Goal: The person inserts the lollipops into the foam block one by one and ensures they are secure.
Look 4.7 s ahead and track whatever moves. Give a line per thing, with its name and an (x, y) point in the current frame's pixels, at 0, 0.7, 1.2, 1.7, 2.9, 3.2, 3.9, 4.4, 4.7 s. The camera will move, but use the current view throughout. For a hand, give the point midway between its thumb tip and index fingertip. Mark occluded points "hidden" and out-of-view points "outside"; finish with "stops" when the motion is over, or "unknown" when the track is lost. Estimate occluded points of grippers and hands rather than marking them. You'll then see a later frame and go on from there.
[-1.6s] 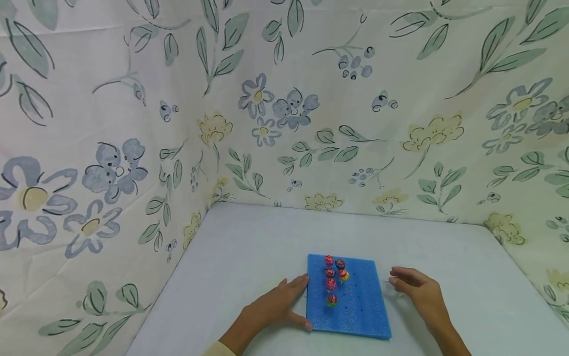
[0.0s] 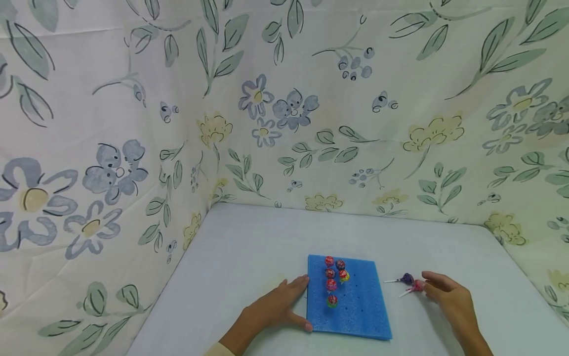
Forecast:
pink-red lollipop: (418, 286) (417, 286) (418, 286) (419, 281) (410, 276) (403, 275) (389, 273) (380, 275) (372, 277)
right hand: (424, 282) (420, 286) (419, 285) (419, 282) (407, 277) (401, 278) (388, 280) (378, 281) (369, 283)

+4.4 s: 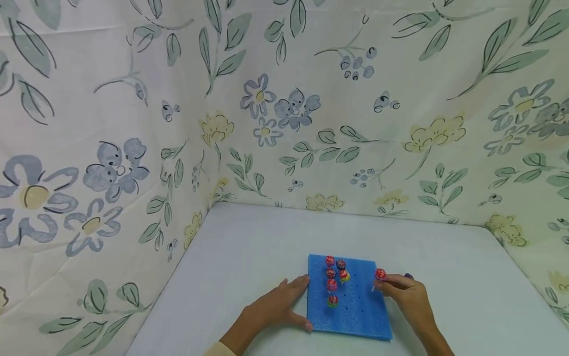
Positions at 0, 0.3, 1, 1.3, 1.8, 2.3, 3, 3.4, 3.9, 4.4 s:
pink-red lollipop: (380, 275) (372, 277) (363, 280) (360, 280) (356, 281) (353, 284) stops
right hand: (379, 281) (370, 283) (359, 285) (356, 287) (352, 288) (349, 291) (347, 293) (350, 291) (364, 283) (380, 277)

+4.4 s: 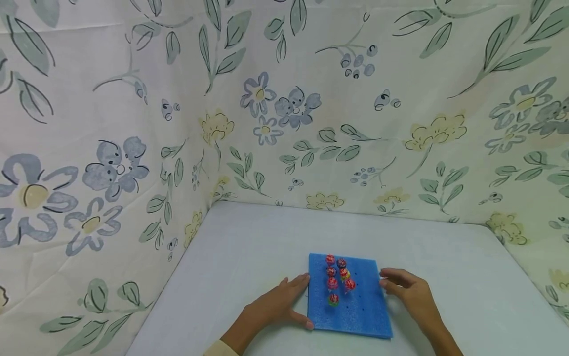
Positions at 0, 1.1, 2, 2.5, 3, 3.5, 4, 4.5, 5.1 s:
purple lollipop: (408, 277) (408, 277) (408, 278) (408, 279) (410, 279) (412, 276) (403, 277) (395, 280) (382, 290)
right hand: (380, 276) (404, 274) (410, 277) (409, 280) (410, 280) (409, 273) (401, 275) (391, 281) (378, 294)

